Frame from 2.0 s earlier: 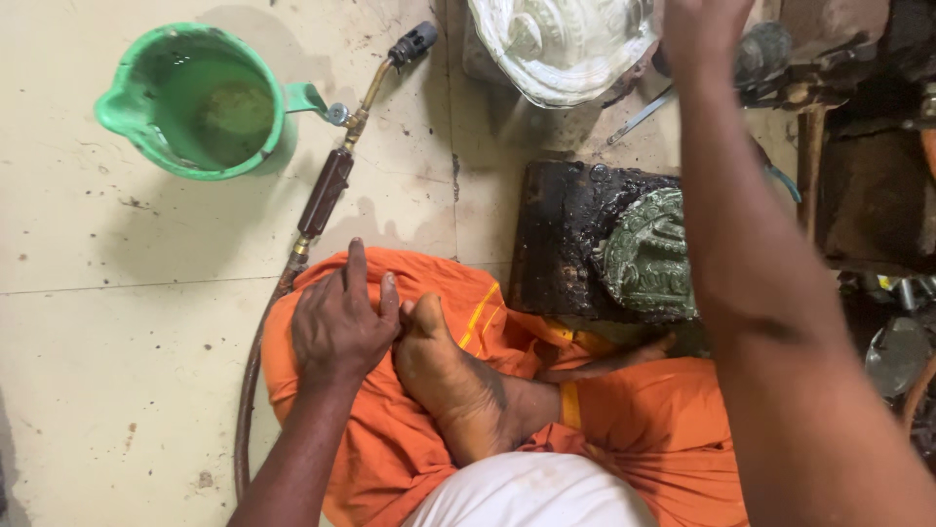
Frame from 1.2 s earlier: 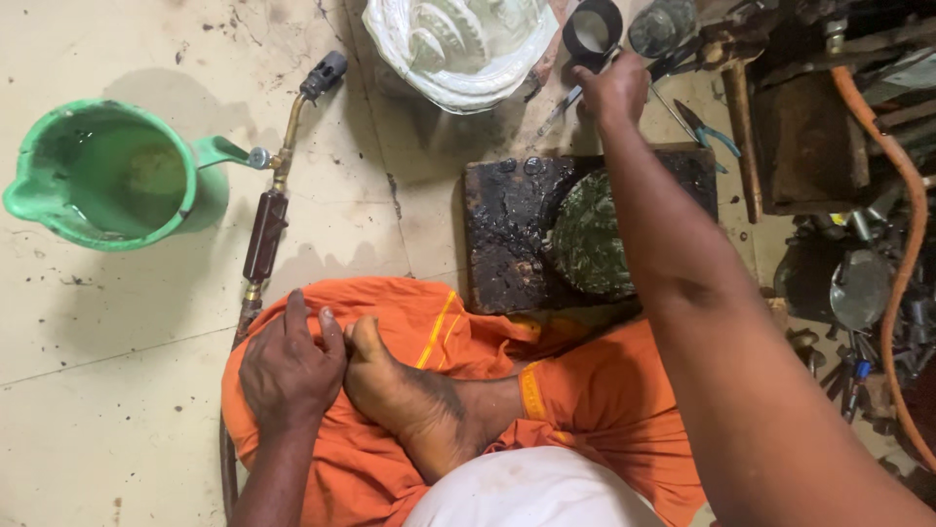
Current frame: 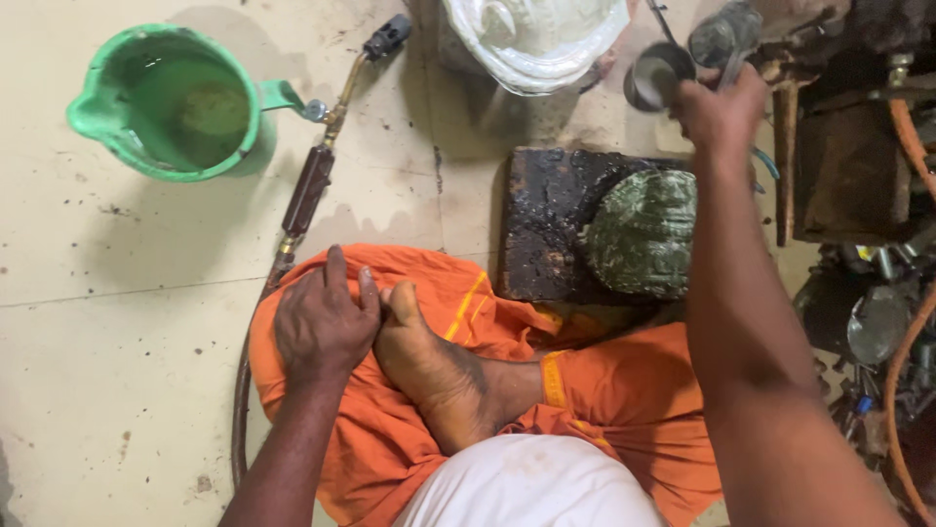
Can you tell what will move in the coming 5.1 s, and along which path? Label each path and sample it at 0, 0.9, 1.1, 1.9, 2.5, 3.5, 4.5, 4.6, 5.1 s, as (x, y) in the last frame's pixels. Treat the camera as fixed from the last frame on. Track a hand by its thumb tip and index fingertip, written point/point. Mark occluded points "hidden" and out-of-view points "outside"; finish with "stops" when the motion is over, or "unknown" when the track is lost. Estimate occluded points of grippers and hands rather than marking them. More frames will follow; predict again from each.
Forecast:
small round black metal cup: (658, 78) (415, 234) stops
steel tweezers: (730, 67) (483, 221) (471, 208) (455, 214) (450, 197) (467, 198) (463, 212) (469, 214) (460, 223)
right hand: (680, 80)/(704, 69) (526, 228)/(495, 219) (505, 196)/(493, 206) (472, 208)/(464, 216) (480, 200)/(459, 196) (483, 199)/(494, 201) (486, 216)/(477, 214) (488, 208)/(487, 213) (476, 225)/(480, 229)

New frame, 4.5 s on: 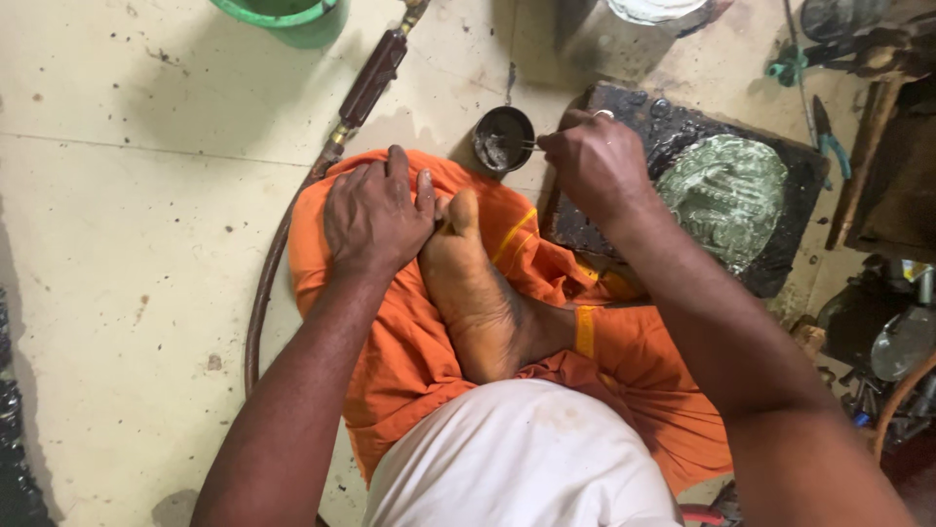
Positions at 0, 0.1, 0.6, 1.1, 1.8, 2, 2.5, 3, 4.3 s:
steel tweezers: (526, 143) (532, 147) (519, 155) (523, 151) (529, 144) (529, 167) (522, 144) (521, 146) (522, 158)

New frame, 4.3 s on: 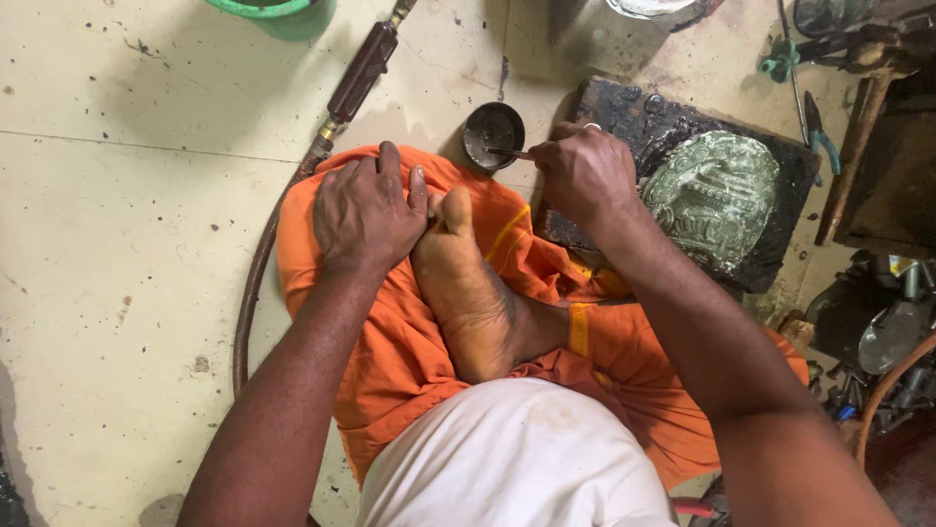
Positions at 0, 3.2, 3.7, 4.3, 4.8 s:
steel tweezers: (513, 152) hidden hidden hidden (594, 5)

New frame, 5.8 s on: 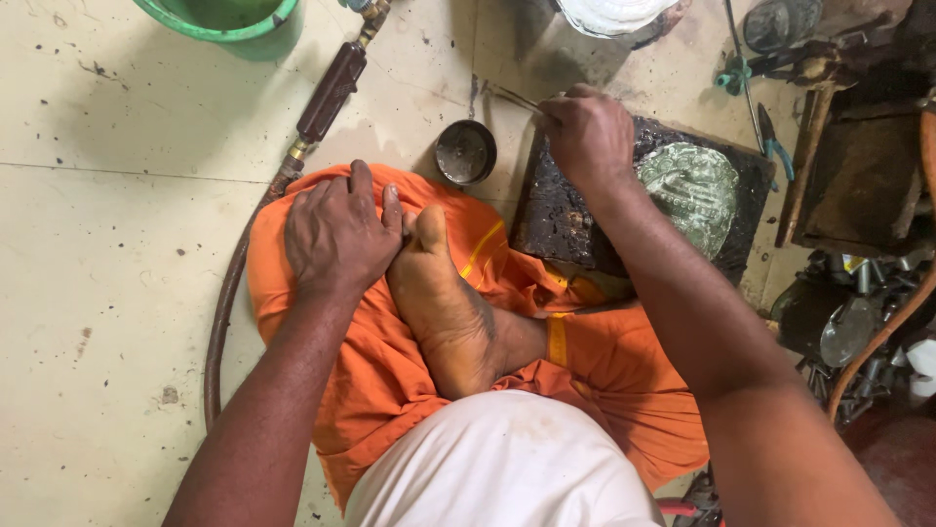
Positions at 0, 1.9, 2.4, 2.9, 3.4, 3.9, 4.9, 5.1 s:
steel tweezers: (519, 100) hidden hidden hidden (537, 74) (596, 22) (574, 21) (577, 20)

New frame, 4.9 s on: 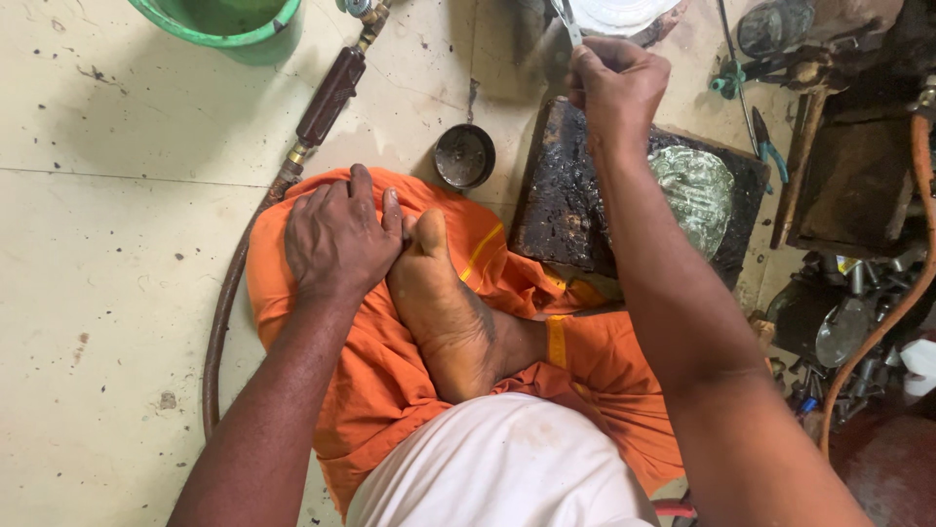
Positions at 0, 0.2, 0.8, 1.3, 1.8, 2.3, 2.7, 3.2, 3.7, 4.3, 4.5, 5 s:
steel tweezers: (570, 25) (573, 24) (567, 29) (565, 25) (578, 20) (597, 15) (572, 132) (495, 108) (490, 104) (570, 54) (553, 86) (554, 177)
left hand: (391, 196)/(356, 170) (393, 196)/(357, 174) (392, 195)/(355, 168) (393, 195)/(355, 171) (392, 197)/(356, 175) (393, 195)/(357, 175) (391, 194)/(357, 181) (385, 192)/(350, 175) (387, 193)/(349, 170) (386, 194)/(351, 172) (387, 193)/(352, 177) (356, 161)/(305, 114)
right hand: (585, 47)/(583, 42) (587, 47)/(585, 42) (576, 48)/(577, 42) (573, 40)/(573, 34) (592, 32)/(597, 20) (607, 26)/(613, 20) (583, 156)/(590, 148) (515, 129)/(512, 123) (514, 127)/(506, 124) (583, 86)/(583, 74) (572, 110)/(569, 102) (562, 203)/(565, 183)

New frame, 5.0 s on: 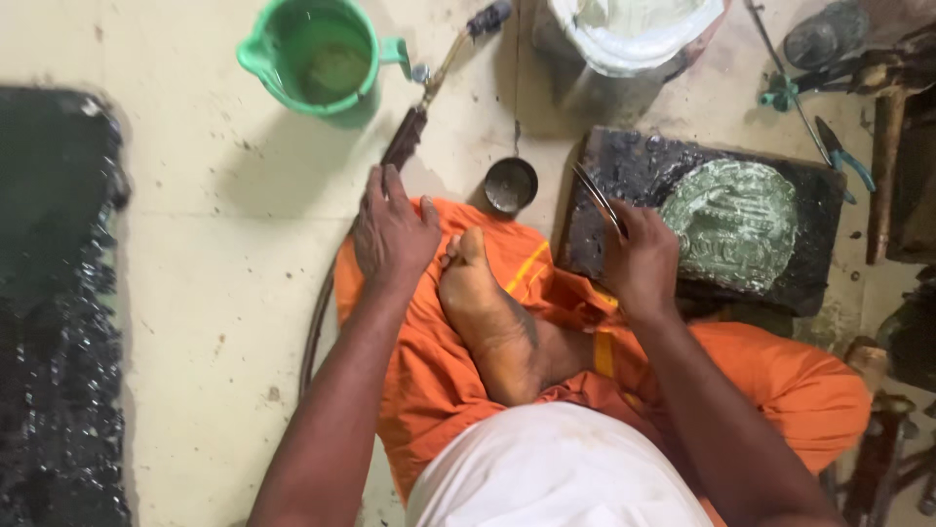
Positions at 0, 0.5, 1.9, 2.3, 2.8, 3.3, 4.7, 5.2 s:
steel tweezers: (598, 198) (597, 220) (592, 251) (592, 251) (592, 251) (592, 251) hidden hidden
brass gas torch with brown handle: (407, 135) (412, 120) (355, 194) (566, 238) (562, 229) (558, 206) (552, 207) (517, 231)
small green lighter: (780, 92) (780, 92) (771, 96) (782, 92) (720, 170) (714, 168) hidden hidden
left hand: (423, 195)/(383, 160) (413, 135)/(376, 91) (357, 207)/(321, 124) (524, 256)/(570, 189) (570, 230)/(566, 178) (565, 176)/(530, 193) (564, 244)/(545, 242) (523, 229)/(511, 228)
right hand: (609, 221)/(611, 203) (597, 247)/(605, 225) (734, 105)/(796, 80) (750, 91)/(787, 84) (742, 155)/(702, 155) (732, 155)/(704, 158) (583, 262)/(590, 232) (593, 259)/(601, 254)

